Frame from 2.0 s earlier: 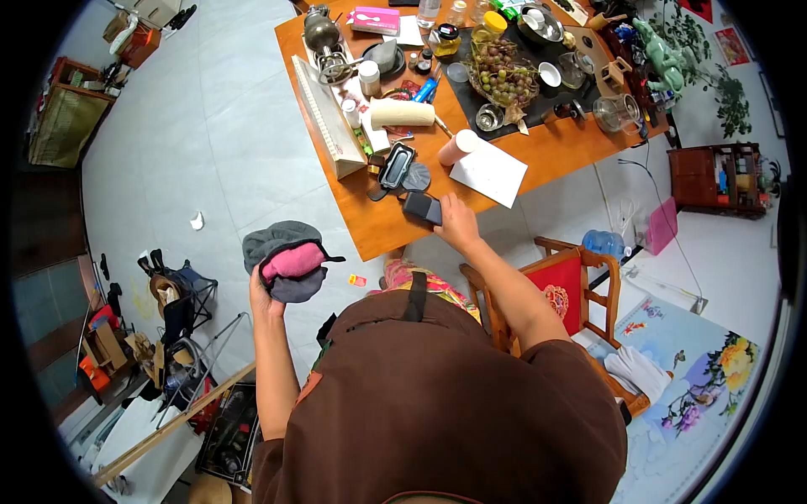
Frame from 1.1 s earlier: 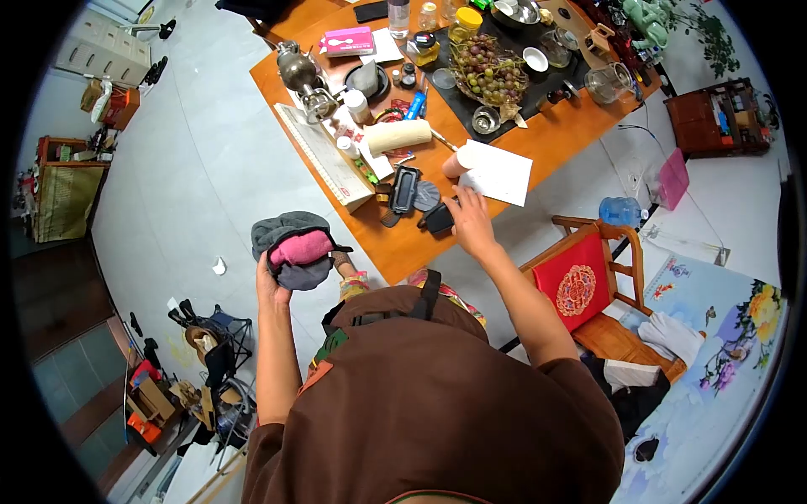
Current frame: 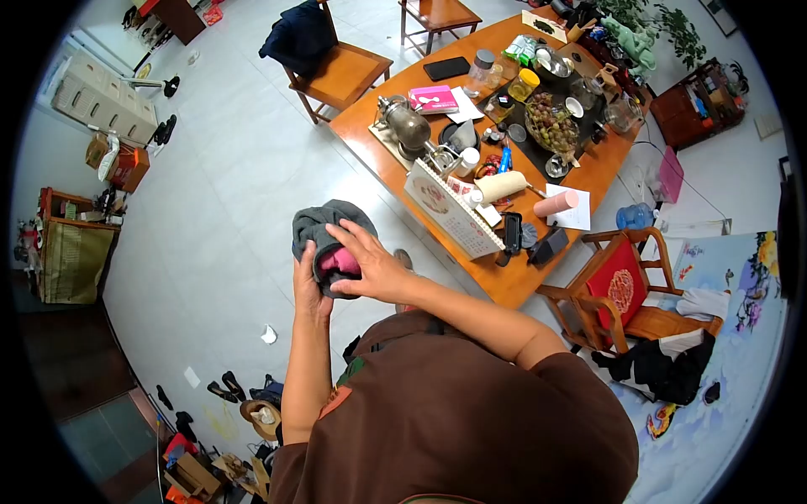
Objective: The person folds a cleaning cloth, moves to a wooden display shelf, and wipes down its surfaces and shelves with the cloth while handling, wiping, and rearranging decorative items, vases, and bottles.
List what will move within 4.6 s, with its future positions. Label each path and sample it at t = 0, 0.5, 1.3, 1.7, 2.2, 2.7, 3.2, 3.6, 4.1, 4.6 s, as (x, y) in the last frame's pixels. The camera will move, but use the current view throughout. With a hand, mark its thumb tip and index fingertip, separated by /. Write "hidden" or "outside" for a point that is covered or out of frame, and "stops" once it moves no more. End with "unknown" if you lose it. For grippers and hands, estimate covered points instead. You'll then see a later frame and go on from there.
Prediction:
pink and grey cleaning cloth: (335, 237) (339, 136) (343, 119) (392, 68) (384, 78) (354, 98) (388, 77) (378, 85) (375, 83) (366, 180)
grey cloth with blue trim: (338, 285) (293, 202) (284, 146) (273, 115) (284, 112) (286, 109) (301, 91) (319, 65) (315, 62) (313, 76)
left hand: (310, 243)/(315, 229) (277, 169)/(275, 164) (277, 115)/(278, 113) (274, 85)/(275, 87) (286, 84)/(288, 85) (290, 83)/(291, 83) (306, 67)/(307, 66) (323, 58)/(327, 49) (325, 51)/(334, 51) (328, 72)/(339, 62)
right hand: (337, 284)/(331, 229) (334, 139)/(346, 130) (341, 131)/(337, 116) (386, 76)/(396, 68) (377, 86)/(387, 76) (345, 108)/(357, 96) (380, 85)/(390, 75) (365, 93)/(379, 82) (361, 83)/(368, 79) (370, 178)/(378, 189)

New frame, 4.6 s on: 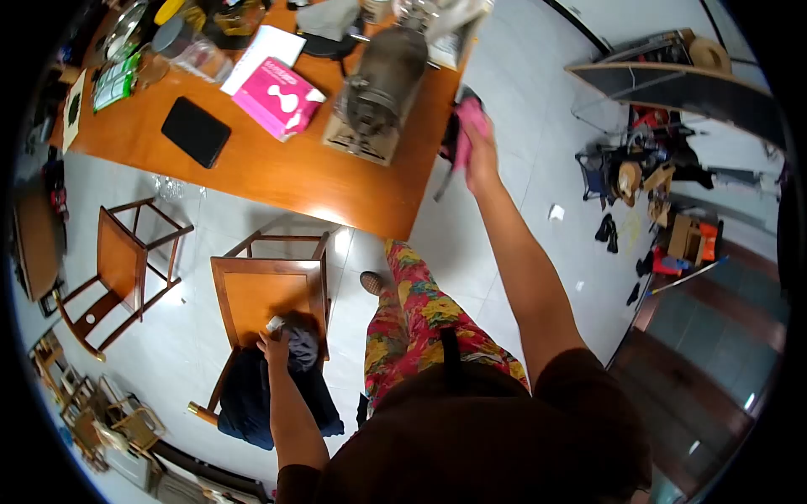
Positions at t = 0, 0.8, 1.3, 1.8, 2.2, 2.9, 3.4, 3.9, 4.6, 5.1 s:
pink and grey cleaning cloth: (465, 130) (435, 134) (450, 117) (406, 238) (296, 208) (328, 206) (222, 297) (226, 242) (214, 247) (225, 221)
black smartphone: (195, 131) (195, 131) (195, 131) (195, 131) (195, 131) (195, 131) (195, 131) (184, 131) (214, 160) (252, 80)
left hand: (283, 328)/(259, 326) (260, 169)/(243, 195) (258, 169)/(238, 196) (263, 171)/(237, 201) (232, 259)/(239, 247) (280, 353)/(284, 341) (208, 304)/(223, 274) (207, 250)/(216, 232) (195, 248)/(207, 233) (205, 221)/(212, 216)
right hand: (467, 120)/(468, 108) (440, 124)/(434, 119) (463, 98)/(445, 98) (411, 260)/(409, 234) (308, 239)/(289, 227) (333, 236)/(319, 221) (217, 296)/(215, 279) (178, 181)/(164, 134) (195, 180)/(211, 127) (250, 116)/(249, 59)

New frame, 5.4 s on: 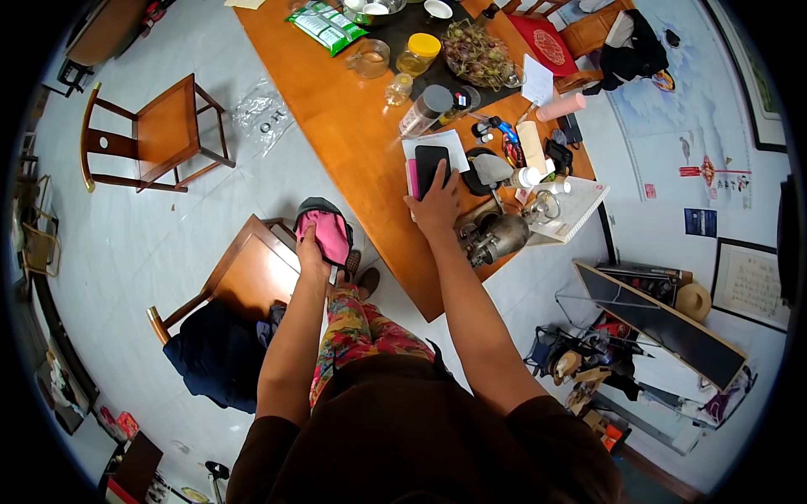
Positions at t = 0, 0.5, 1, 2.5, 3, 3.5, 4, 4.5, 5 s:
pink and grey cleaning cloth: (324, 232) (325, 236) (325, 194) (315, 245) (325, 251) (349, 243) (358, 243) stops
black smartphone: (431, 170) (424, 183) (413, 197) (436, 157) stops
pink and white carton: (415, 180) (343, 159) (328, 121) (319, 115) (366, 165) (451, 174) (454, 168) (429, 167) (447, 166)
long pink sachet: hidden hidden hidden hidden hidden hidden (417, 174) (401, 154) (383, 167)
left hand: (313, 221)/(313, 215) (313, 224)/(313, 218) (320, 177)/(315, 170) (306, 231)/(308, 227) (314, 237)/(317, 233) (342, 226)/(345, 224) (356, 231)/(354, 224) stops
right hand: (411, 198)/(444, 161) (410, 208)/(446, 174) (418, 203)/(444, 179) (317, 141)/(328, 104) (385, 192)/(367, 143) (472, 187)/(446, 154) (459, 176)/(439, 153) (440, 196)/(426, 146) (436, 172)/(477, 143)

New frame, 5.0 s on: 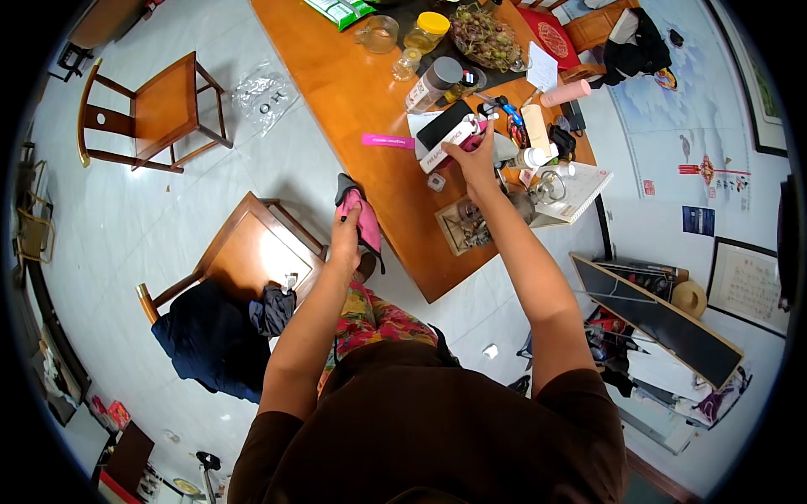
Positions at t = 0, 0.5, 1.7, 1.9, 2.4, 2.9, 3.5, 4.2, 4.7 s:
pink and grey cleaning cloth: (359, 214) (360, 217) (365, 223) (367, 225) (365, 212) (329, 160) (310, 139) (305, 53) (312, 67)
pink and white carton: (453, 142) (466, 117) stops
long pink sachet: (388, 141) (388, 141) (388, 141) (388, 141) (388, 141) (386, 141) (393, 165) (452, 165) (452, 165)
small clear square container: (436, 181) hidden (511, 236) (510, 234) hidden hidden hidden hidden hidden
left hand: (356, 203)/(354, 198) (355, 203)/(356, 198) (360, 210)/(360, 204) (361, 211)/(363, 206) (364, 198)/(360, 191) (329, 146)/(326, 140) (310, 122)/(310, 122) (324, 66)/(328, 49) (324, 87)/(332, 72)
right hand: (443, 145)/(485, 120) (419, 179)/(435, 156) (504, 231)/(516, 230) (504, 230)/(515, 231) (426, 287)/(429, 272) (397, 161)/(390, 139) (390, 171)/(401, 167) (354, 52)/(361, 32) (369, 44)/(379, 12)

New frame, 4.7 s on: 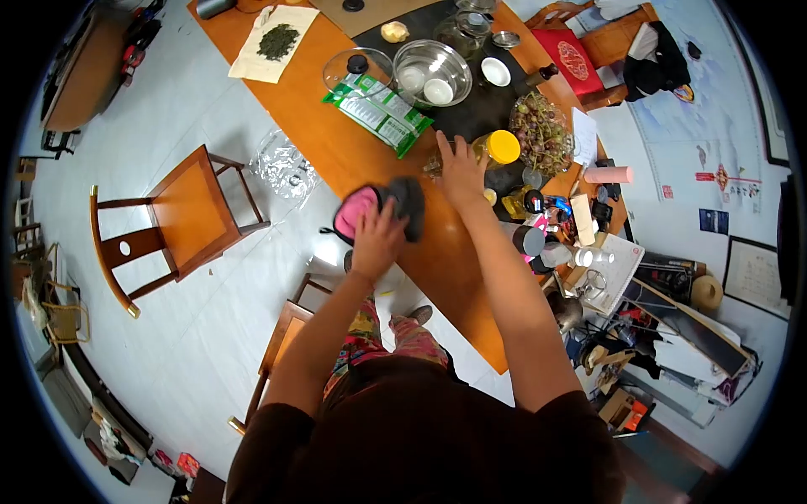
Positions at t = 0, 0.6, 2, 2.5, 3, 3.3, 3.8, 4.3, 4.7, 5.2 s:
pink and grey cleaning cloth: (380, 210) (330, 162) (324, 160) (297, 128) (299, 125) (300, 127) (301, 131) (306, 133) stops
clear glass pitcher cup: (444, 165) (457, 177) hidden (460, 174) stops
glass lid with black knob: (357, 72) (357, 72) (386, 38) (432, 67) stops
green and white packet: (378, 112) (378, 112) (378, 112) (378, 112) (377, 109) (381, 114) (379, 137) (375, 147) (415, 257) (490, 308)
small green wrapper: hidden hidden hidden hidden hidden hidden (418, 134) (418, 134) (445, 261) (513, 311)
left hand: (400, 235)/(405, 217) (346, 185)/(351, 163) (323, 194)/(342, 176) (294, 156)/(316, 138) (288, 162)/(314, 138) (284, 168)/(315, 140) (284, 157)/(317, 140) (285, 158)/(318, 140) (287, 154)/(318, 141) (293, 148)/(321, 139)
right hand: (437, 177)/(443, 134) (451, 175)/(448, 154) (386, 44)/(398, 27) (428, 68)/(437, 49) (370, 121)/(376, 90) (374, 113)/(384, 92) (376, 146)/(381, 143) (378, 169)/(383, 158) (414, 294)/(418, 295) (485, 325)/(488, 325)

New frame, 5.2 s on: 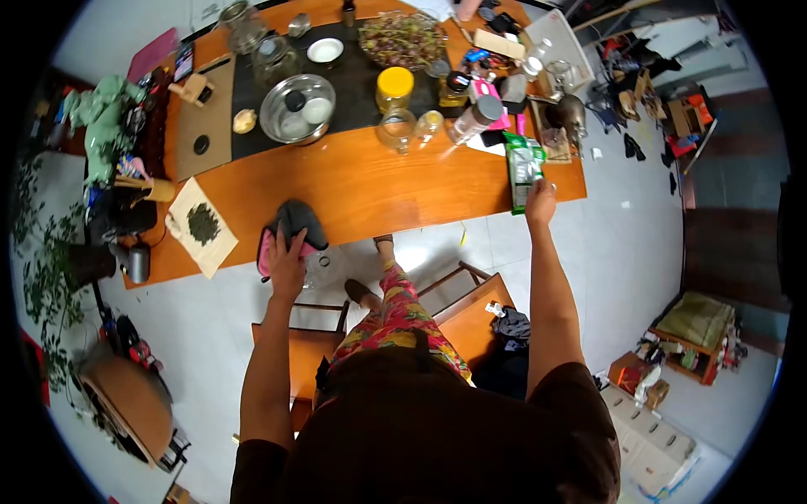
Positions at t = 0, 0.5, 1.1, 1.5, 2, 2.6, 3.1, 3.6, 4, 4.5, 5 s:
pink and grey cleaning cloth: (290, 237) (322, 209) (333, 164) (292, 226) (240, 190) (291, 207) (263, 204) (382, 207) (393, 189) (333, 243) (290, 192)
small green wrapper: (538, 155) (552, 182) stops
left hand: (299, 256)/(304, 230) (314, 217)/(321, 197) (272, 260)/(286, 256) (214, 264)/(222, 268) (197, 271)/(201, 271) (191, 271)/(196, 270) (213, 260)/(217, 261) (215, 261)/(221, 258) (218, 260)/(225, 258) (237, 254)/(240, 254) (278, 275)/(252, 248)
right hand: (535, 186)/(536, 183) (320, 223)/(323, 183) (332, 180)/(320, 163) (295, 243)/(284, 234) (245, 208)/(233, 201) (297, 226)/(285, 212) (265, 226)/(255, 214) (384, 229)/(372, 213) (381, 202)/(384, 182) (333, 266)/(319, 257) (288, 214)/(277, 207)

